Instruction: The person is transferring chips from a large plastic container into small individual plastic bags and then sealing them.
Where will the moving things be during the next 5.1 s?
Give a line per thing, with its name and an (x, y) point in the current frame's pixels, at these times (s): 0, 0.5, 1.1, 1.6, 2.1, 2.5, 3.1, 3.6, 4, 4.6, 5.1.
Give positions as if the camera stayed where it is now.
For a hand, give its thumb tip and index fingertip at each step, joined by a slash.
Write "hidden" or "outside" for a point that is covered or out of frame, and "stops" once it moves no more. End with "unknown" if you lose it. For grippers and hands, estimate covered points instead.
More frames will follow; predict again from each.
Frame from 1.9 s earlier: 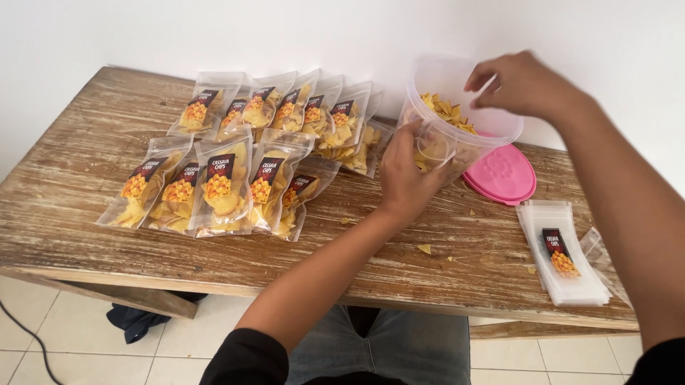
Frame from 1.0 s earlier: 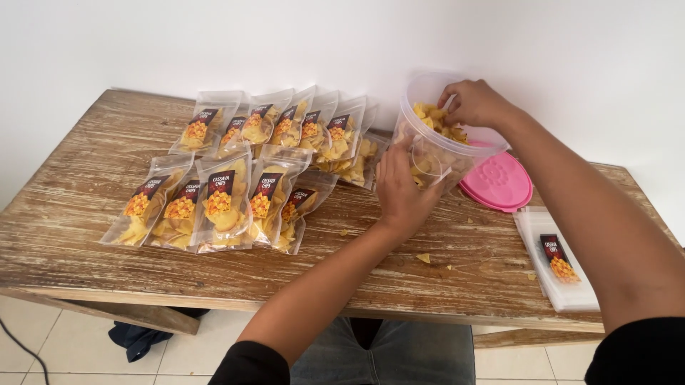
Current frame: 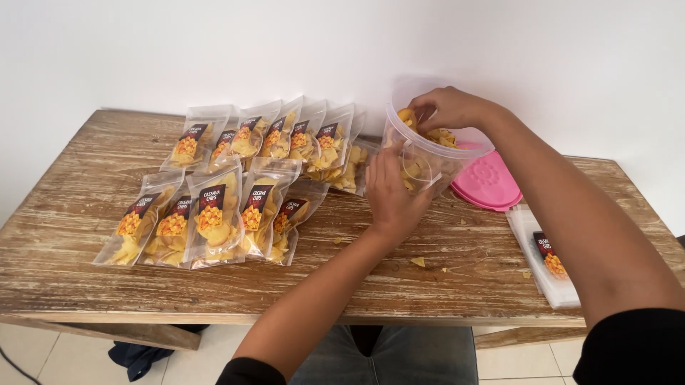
long yellow cassava chip: hidden (449, 119) (441, 115) (431, 156) hidden hidden hidden hidden hidden hidden hidden
bunch of yellow cassava chips: hidden hidden hidden hidden hidden hidden (461, 103) (434, 160) (436, 166) (427, 167) hidden
left hand: (438, 178)/(405, 144) (443, 175)/(402, 143) (441, 173)/(400, 143) (450, 179)/(408, 144) (441, 176)/(402, 142) (442, 181)/(401, 143) (446, 178)/(402, 143) (443, 182)/(405, 145) (445, 185)/(413, 147) (450, 184)/(408, 146) (452, 190)/(413, 148)
right hand: (418, 133)/(405, 118) (449, 117)/(444, 111) (460, 115)/(455, 109) (440, 155)/(435, 139) (433, 133)/(435, 128) (455, 149)/(443, 142) (470, 111)/(466, 93) (443, 164)/(440, 150) (439, 169)/(444, 154) (438, 161)/(439, 157) (420, 166)/(426, 161)

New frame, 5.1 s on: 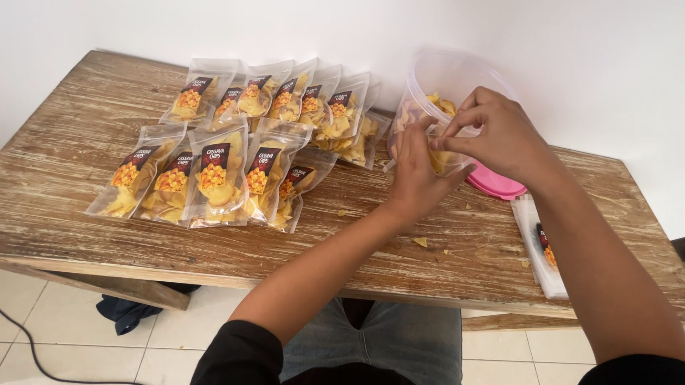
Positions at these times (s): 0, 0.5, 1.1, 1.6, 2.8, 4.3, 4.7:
clear zip bag with cassava chips label: (440, 158) (442, 174) (436, 178) (449, 181) (454, 175) (454, 203) (456, 205)
left hand: (469, 170)/(435, 122) (475, 163)/(453, 135) (433, 148)/(430, 141) (444, 158)/(443, 150) (443, 154)/(439, 150) (466, 172)/(459, 162) (466, 173)/(460, 167)
right hand: (440, 142)/(447, 138) (457, 141)/(457, 140) (467, 173)/(477, 162) (477, 166)/(479, 176) (488, 168)/(485, 179) (474, 175)/(474, 171) (475, 173)/(473, 172)

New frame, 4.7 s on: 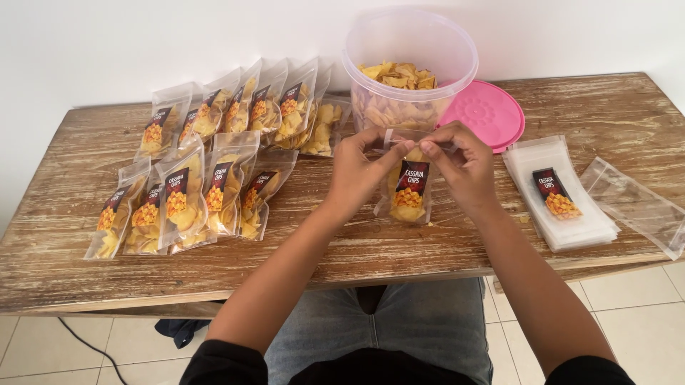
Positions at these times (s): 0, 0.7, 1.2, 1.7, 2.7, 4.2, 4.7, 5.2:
clear zip bag with cassava chips label: (410, 180) (410, 183) (403, 179) (402, 180) (401, 185) (115, 113) (131, 132) (131, 123)
left hand: (410, 144)/(405, 139) (414, 150)/(409, 145) (405, 145)/(403, 139) (406, 142)/(400, 136) (399, 138)/(403, 138) (115, 112)/(101, 95) (141, 99)/(122, 96) (184, 28)/(195, 5)
right hand: (423, 142)/(422, 141) (416, 150)/(418, 148) (418, 147)/(420, 143) (423, 142)/(420, 145) (412, 146)/(419, 152) (431, 143)/(428, 138) (417, 155)/(418, 144) (468, 164)/(467, 159)

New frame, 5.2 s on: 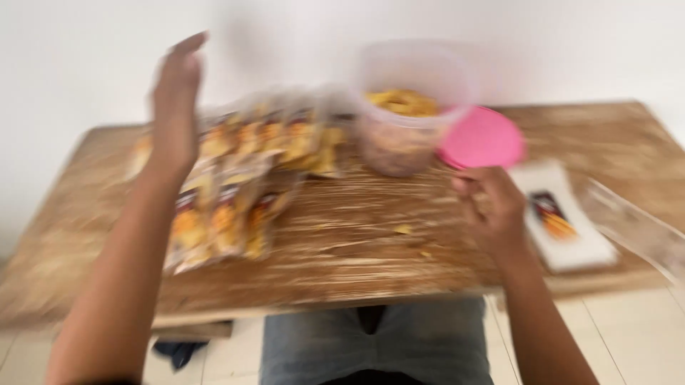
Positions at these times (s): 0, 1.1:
left hand: (191, 66)/(201, 44) (423, 187)/(430, 193)
right hand: (460, 182)/(459, 178) (533, 208)/(539, 209)

